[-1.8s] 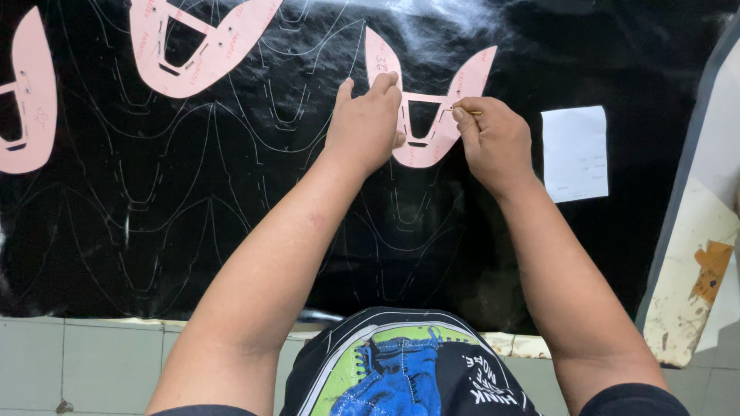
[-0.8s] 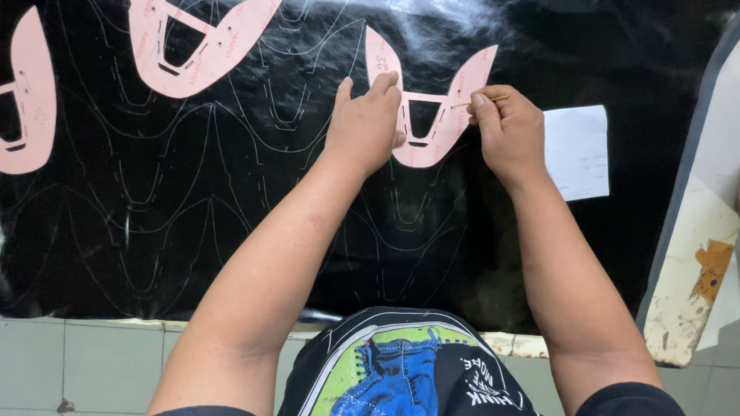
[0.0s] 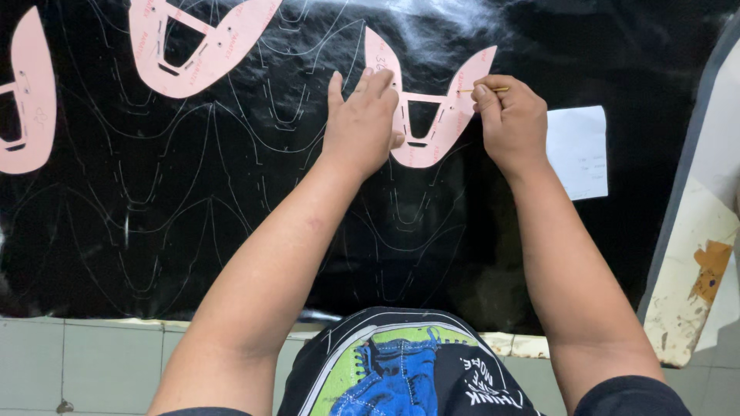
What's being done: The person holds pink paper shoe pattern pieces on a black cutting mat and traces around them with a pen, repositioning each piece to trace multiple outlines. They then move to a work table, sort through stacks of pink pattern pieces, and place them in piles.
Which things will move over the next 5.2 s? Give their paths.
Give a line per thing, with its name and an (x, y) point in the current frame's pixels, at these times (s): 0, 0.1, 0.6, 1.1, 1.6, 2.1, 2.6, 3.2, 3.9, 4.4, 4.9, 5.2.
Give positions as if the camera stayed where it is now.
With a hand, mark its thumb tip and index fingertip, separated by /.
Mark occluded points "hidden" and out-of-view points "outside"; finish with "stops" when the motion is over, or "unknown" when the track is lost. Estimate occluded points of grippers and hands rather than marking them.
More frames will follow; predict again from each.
pink paper shoe pattern piece: (425, 99) (425, 99) (414, 100) (413, 101) (413, 100) (422, 99) (425, 100) (424, 100) (399, 89) (423, 32) stops
thin gold tracing pen: (483, 90) (479, 90) (418, 83) (424, 95) (427, 105) (421, 119) (420, 139) (509, 91) (460, 94) (485, 31) (503, 26) (502, 27)
left hand: (398, 139)/(391, 100) (398, 140)/(389, 102) (400, 144)/(387, 102) (402, 146)/(389, 103) (399, 145)/(386, 102) (398, 143)/(385, 101) (398, 141)/(386, 99) (396, 141)/(385, 97) (396, 133)/(385, 110) (376, 64)/(367, 7) (372, 64)/(368, 8) (375, 64)/(370, 14)
right hand: (479, 88)/(480, 86) (476, 89)/(476, 87) (418, 84)/(415, 78) (419, 96)/(420, 94) (422, 105)/(422, 101) (413, 120)/(415, 117) (419, 139)/(418, 133) (497, 99)/(489, 92) (439, 99)/(436, 98) (463, 36)/(479, 30) (478, 47)/(497, 9) (477, 48)/outside

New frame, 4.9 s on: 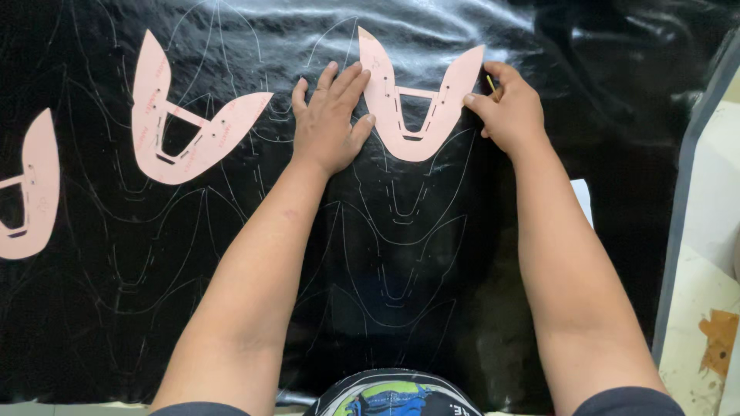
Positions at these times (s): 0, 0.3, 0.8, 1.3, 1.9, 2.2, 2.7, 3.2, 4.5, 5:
pink paper shoe pattern piece: (417, 94) (419, 94) (418, 92) (419, 92) (420, 91) (419, 92) (420, 92) (427, 90) (435, 89) (426, 89)
thin gold tracing pen: (491, 83) (490, 85) (489, 84) (490, 85) (490, 86) (490, 86) (493, 88) (490, 82) (511, 58) (410, 74)
right hand: (470, 103)/(486, 69) (468, 103)/(485, 57) (469, 101)/(486, 55) (472, 100)/(489, 54) (472, 99)/(490, 53) (472, 100)/(491, 55) (471, 104)/(489, 58) (477, 101)/(492, 64) (484, 71)/(501, 43) (414, 58)/(417, 51)

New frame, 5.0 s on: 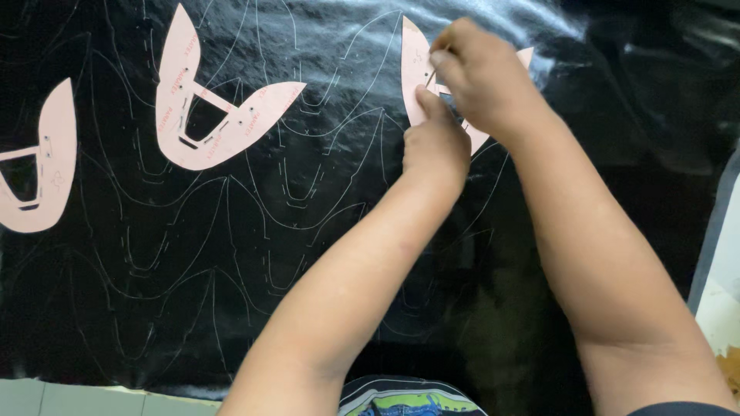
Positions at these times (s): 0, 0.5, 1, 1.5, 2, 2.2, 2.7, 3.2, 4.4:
pink paper shoe pattern piece: (445, 91) (457, 96) (471, 100) (468, 97) (455, 93) (453, 92) (449, 92) (457, 96) (457, 98)
thin gold tracing pen: (432, 75) (417, 94) (431, 87) (445, 80) (459, 74) (464, 74) (450, 99) (487, 92) (527, 44)
left hand: (449, 132)/(423, 102) (459, 143)/(455, 133) (445, 116)/(445, 97) (433, 122)/(440, 93) (426, 141)/(429, 100) (424, 141)/(427, 100) (423, 140)/(428, 95) (419, 120)/(430, 95) (444, 127)/(475, 94)
right hand: (439, 59)/(442, 52) (407, 78)/(414, 74) unknown

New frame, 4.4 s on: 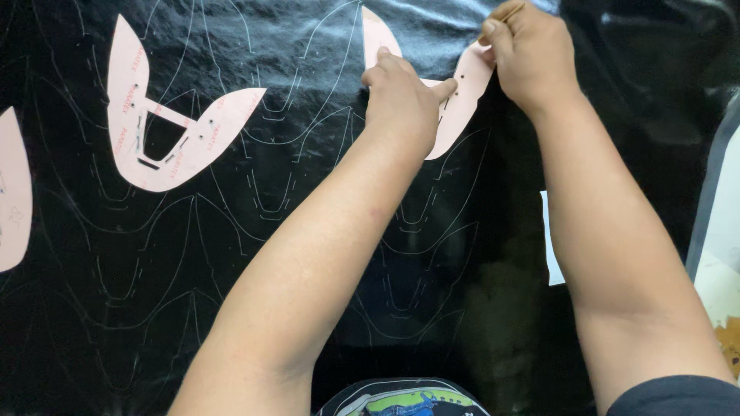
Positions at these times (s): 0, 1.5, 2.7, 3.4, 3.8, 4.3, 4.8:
thin gold tracing pen: (499, 22) (455, 144) (434, 117) (446, 121) (472, 104) (461, 106) (467, 89)
left hand: (423, 116)/(452, 78) (396, 107)/(401, 71) (394, 122)/(385, 93) (391, 119)/(390, 97) (388, 108)/(391, 93) (390, 107)/(394, 94) (394, 121)/(390, 95)
right hand: (492, 22)/(487, 31) (446, 143)/(450, 138) (432, 111)/(426, 117) (437, 124)/(440, 122) (461, 100)/(458, 106) (450, 106)/(453, 109) (455, 87)/(457, 89)

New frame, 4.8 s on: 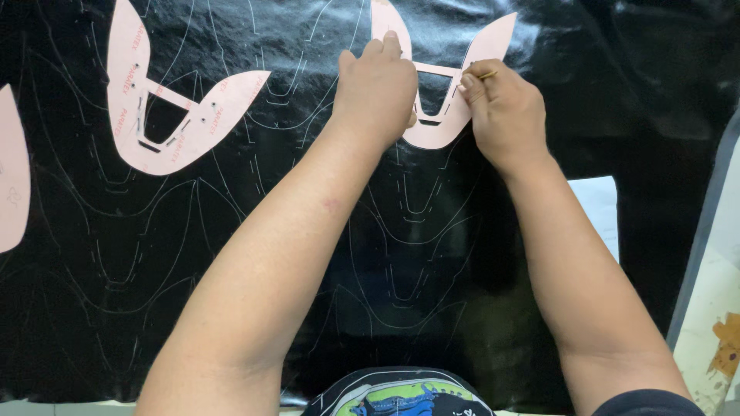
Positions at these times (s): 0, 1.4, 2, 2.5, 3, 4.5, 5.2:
pink paper shoe pattern piece: (437, 70) (426, 70) (424, 70) (424, 71) (435, 69) (432, 87) hidden
thin gold tracing pen: (479, 79) (432, 70) (422, 59) (413, 43) (491, 16) (495, 159) (460, 254)
left hand: (402, 110)/(399, 84) (404, 119)/(398, 75) (401, 110)/(398, 74) (401, 109)/(399, 67) (407, 120)/(397, 68) (397, 94)/(401, 63) (352, 197)/(345, 155)
right hand: (466, 76)/(468, 78) (422, 72)/(426, 72) (417, 52)/(417, 53) (404, 34)/(411, 32) (482, 7)/(477, 14) (483, 173)/(470, 156) (447, 262)/(437, 247)

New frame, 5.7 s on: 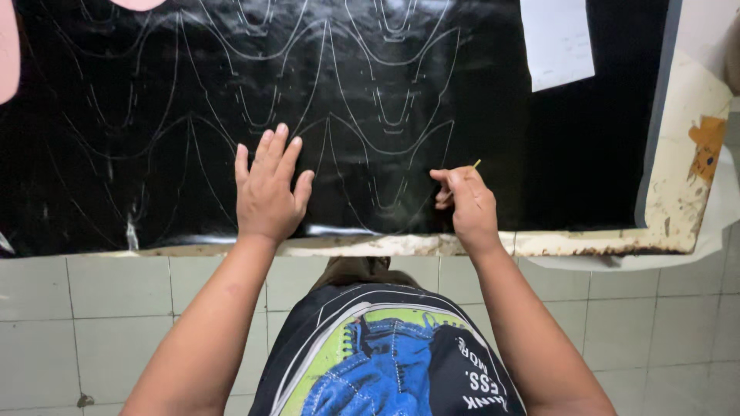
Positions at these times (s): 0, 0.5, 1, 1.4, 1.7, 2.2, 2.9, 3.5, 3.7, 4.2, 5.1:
thin gold tracing pen: (472, 170) (419, 218) (419, 217) (421, 221) (441, 182) (437, 161) (458, 132) (449, 109) (455, 106) outside (463, 16)
left hand: (309, 175)/(297, 141) (316, 155)/(294, 110) (320, 153)/(297, 107) (319, 155)/(297, 110) (324, 171)/(303, 126) (326, 194)/(305, 151) (330, 206)/(309, 165) (333, 228)/(313, 187) (335, 231)/(315, 190) (339, 237)/(320, 198) (339, 239)/(319, 201)
right hand: (454, 174)/(435, 178) (405, 220)/(398, 214) (401, 215)/(402, 211) (404, 221)/(403, 216) (422, 180)/(422, 175) (417, 161)/(420, 157) (434, 130)/(438, 127) (429, 107)/(433, 105) (432, 104)/(437, 102) outside (438, 15)/(446, 16)

